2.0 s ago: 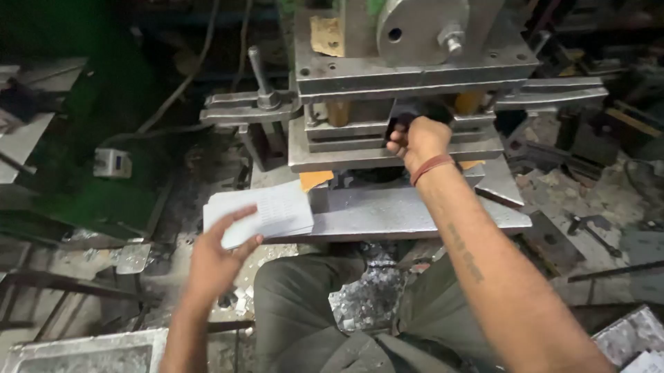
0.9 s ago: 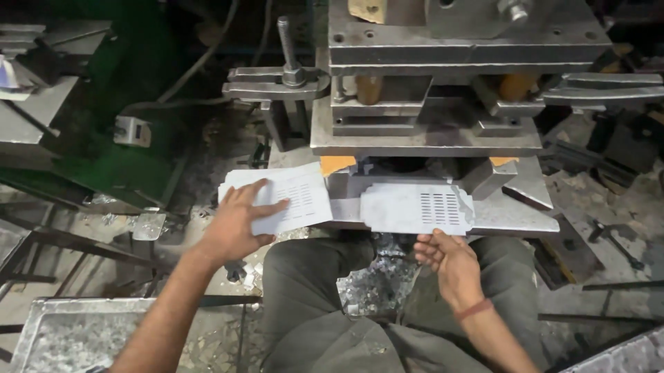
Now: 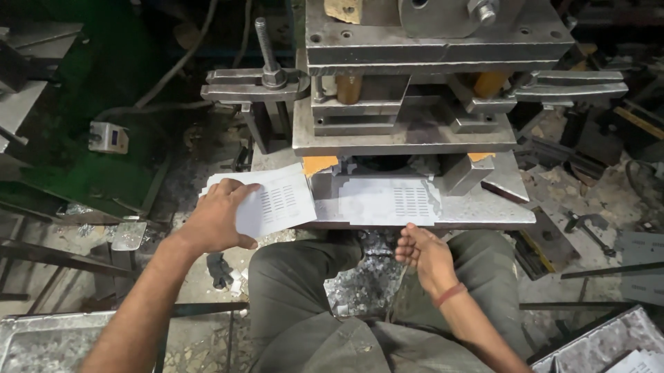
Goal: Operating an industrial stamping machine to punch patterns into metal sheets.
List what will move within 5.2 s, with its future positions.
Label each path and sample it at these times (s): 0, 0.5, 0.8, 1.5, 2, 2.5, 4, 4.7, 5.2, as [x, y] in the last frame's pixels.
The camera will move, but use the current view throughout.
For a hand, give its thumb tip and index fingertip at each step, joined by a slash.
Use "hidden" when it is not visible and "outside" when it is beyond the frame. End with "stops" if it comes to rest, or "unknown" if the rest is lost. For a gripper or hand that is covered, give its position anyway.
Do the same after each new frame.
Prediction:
slotted metal sheet: [265, 203] [257, 204] [257, 210] [318, 211] [432, 118] [439, 87] [404, 165] [394, 197] [394, 197]
slotted metal sheet: hidden hidden hidden [267, 199] [267, 199] [267, 199] [251, 200] [268, 210] [428, 116]
left hand: [256, 248]/[257, 187] [218, 239]/[213, 238] [213, 250]/[217, 251] [260, 261]/[261, 251] [375, 140]/[376, 137] [332, 238]/[334, 220] [207, 248]/[195, 238] [213, 268]/[214, 254] [359, 146]/[358, 135]
right hand: [410, 225]/[403, 233] [394, 255]/[386, 259] [391, 260]/[383, 262] [346, 272]/[336, 240] [455, 137]/[446, 140] [442, 106]/[434, 97] [430, 192]/[420, 178] [368, 259]/[360, 246] [442, 137]/[433, 138]

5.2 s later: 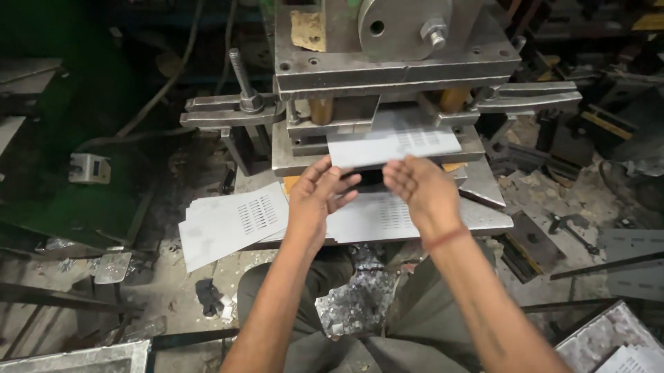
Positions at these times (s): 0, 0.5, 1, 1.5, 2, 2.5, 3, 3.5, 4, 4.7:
slotted metal sheet: [392, 141] [408, 109] [403, 108] [392, 119] [368, 157] [374, 217] [389, 217] stops
slotted metal sheet: [234, 227] [234, 227] [234, 227] [230, 228] [225, 230] [232, 230] [341, 201] [413, 117] [406, 111] [398, 115]
left hand: [333, 170]/[333, 159] [326, 270]/[330, 251] [276, 289]/[279, 272] [197, 262]/[211, 270] [193, 271]/[200, 271] [196, 273]/[179, 276] [296, 243]/[297, 228] [350, 219]/[352, 200] [295, 281]/[298, 262] [188, 265]/[191, 274]
right hand: [413, 157]/[405, 159] [403, 127]/[394, 121] [409, 127]/[397, 119] [410, 125]/[395, 125] [410, 177]/[402, 186] [400, 240]/[394, 257] [370, 239]/[359, 239] [407, 133]/[401, 134] [406, 131]/[395, 125] [404, 128]/[392, 119]

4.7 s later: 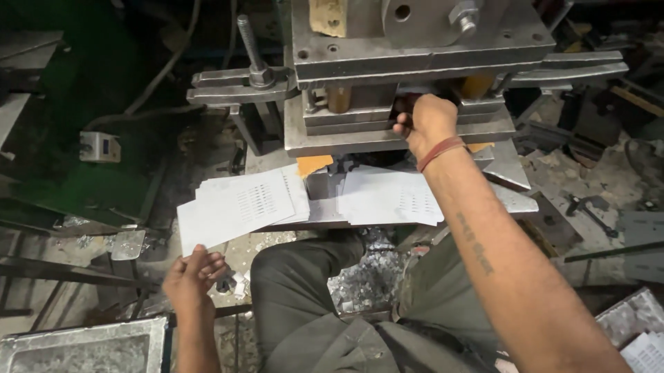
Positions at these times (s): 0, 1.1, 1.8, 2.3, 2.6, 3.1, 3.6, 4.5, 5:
slotted metal sheet: [417, 91] [396, 197] [396, 197] [396, 197] [396, 197] [396, 197] hidden hidden hidden
slotted metal sheet: [237, 212] [359, 206] [427, 88] [419, 85] [429, 81] [431, 90] [403, 197] stops
slotted metal sheet: hidden [264, 205] [264, 205] [264, 205] [264, 205] [273, 198] [277, 227] [428, 119] [441, 85]
left hand: [198, 248]/[202, 257] [299, 236]/[307, 225] [358, 213]/[367, 201] [325, 247]/[332, 227] [260, 238]/[249, 167] [247, 237]/[249, 174] [265, 285]/[247, 217] [360, 232]/[343, 184] [366, 277]/[365, 234]
right hand: [422, 106]/[410, 96] [402, 244]/[395, 238] [429, 106]/[419, 96] [422, 105]/[412, 99] [428, 102]/[411, 104] [442, 99]/[423, 102] [427, 219]/[418, 219] [451, 144]/[440, 141] [437, 105]/[425, 97]

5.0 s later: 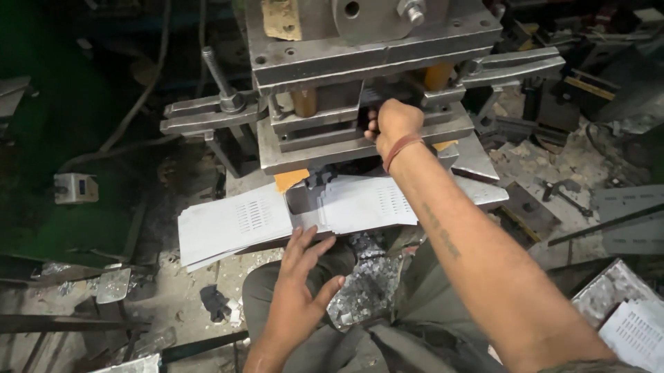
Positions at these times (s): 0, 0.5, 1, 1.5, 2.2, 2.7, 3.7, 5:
slotted metal sheet: [386, 92] [382, 93] [380, 93] [375, 205] [365, 207] stops
slotted metal sheet: [234, 224] [234, 224] [237, 218] [234, 241] [381, 137] [384, 99] [380, 94] [368, 145]
slotted metal sheet: hidden hidden hidden [229, 222] [229, 222] [229, 222] [229, 222] [198, 242]
left hand: [340, 283]/[334, 241] [261, 236]/[251, 208] [226, 255]/[223, 196] [237, 299]/[211, 235] [327, 255]/[299, 206] [323, 294]/[310, 249] [333, 304]/[324, 264] [199, 300]/[175, 238]
right hand: [389, 111]/[377, 105] [386, 112]/[373, 107] [384, 105]/[370, 108] [396, 226]/[389, 227] [409, 147]/[399, 151] [388, 120]/[384, 116] [383, 115]/[375, 110] [398, 167]/[387, 166]

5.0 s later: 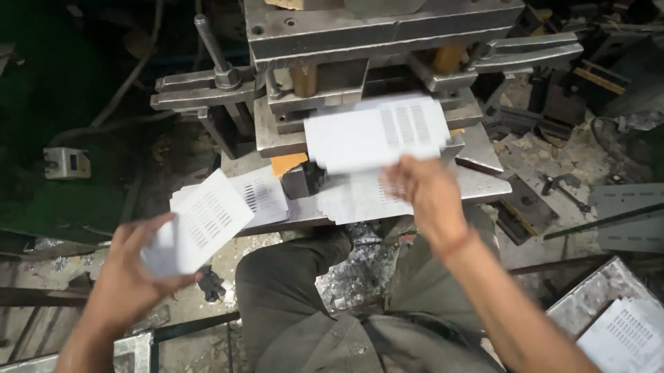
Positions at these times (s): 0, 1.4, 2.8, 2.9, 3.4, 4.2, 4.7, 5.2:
slotted metal sheet: [377, 134] [371, 195] [371, 195] [371, 195] hidden hidden hidden hidden
slotted metal sheet: [197, 227] [400, 79] [396, 78] [372, 114] [371, 194] stops
slotted metal sheet: [254, 198] [254, 198] [238, 207] [236, 207] [257, 220] [399, 81] [394, 76] [394, 82]
slotted metal sheet: hidden hidden hidden hidden [231, 214] [231, 214] [231, 214] [243, 206]
left hand: [197, 285]/[174, 220] [325, 284]/[310, 237] [218, 245]/[214, 186] [217, 246]/[213, 187] [255, 286]/[230, 220] [328, 276]/[308, 226] [316, 274]/[304, 229] [221, 249]/[214, 192]
right hand: [406, 158]/[395, 157] [404, 102]/[393, 92] [397, 90]/[386, 98] [400, 117]/[389, 125] [385, 218]/[385, 236] [396, 102]/[393, 93] [397, 99]/[386, 94] [397, 100]/[381, 101]

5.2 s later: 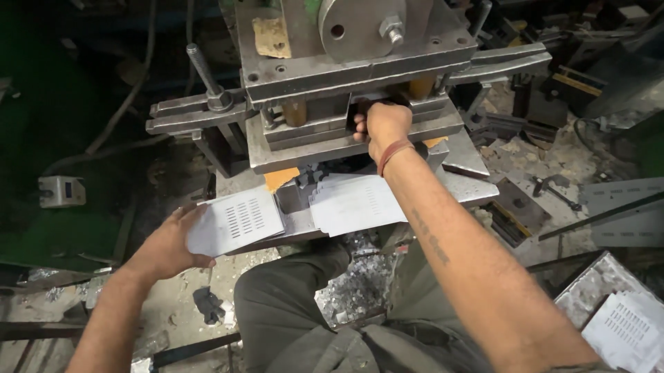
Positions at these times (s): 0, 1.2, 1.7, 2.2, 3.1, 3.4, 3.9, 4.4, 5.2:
slotted metal sheet: [373, 95] hidden [358, 204] [358, 204] [358, 204] hidden hidden hidden hidden
slotted metal sheet: [234, 222] [348, 205] [379, 91] [375, 91] [372, 96] [369, 184] [357, 204] stops
slotted metal sheet: hidden [220, 229] [220, 229] [220, 229] [225, 223] [196, 237] [338, 224] [363, 114] [371, 92]
left hand: [214, 266]/[205, 210] [336, 274]/[290, 200] [319, 280]/[291, 228] [309, 285]/[286, 236] [202, 267]/[193, 207] [187, 303]/[159, 239] [330, 282]/[307, 222] [314, 271]/[277, 218] [243, 264]/[235, 226]
right hand: [378, 112]/[363, 114] [374, 226]/[364, 219] [381, 110]/[377, 104] [381, 110]/[368, 106] [384, 106]/[364, 111] [399, 207]/[391, 208] [355, 264]/[345, 255] [383, 123]/[379, 121] [371, 111]/[363, 108]

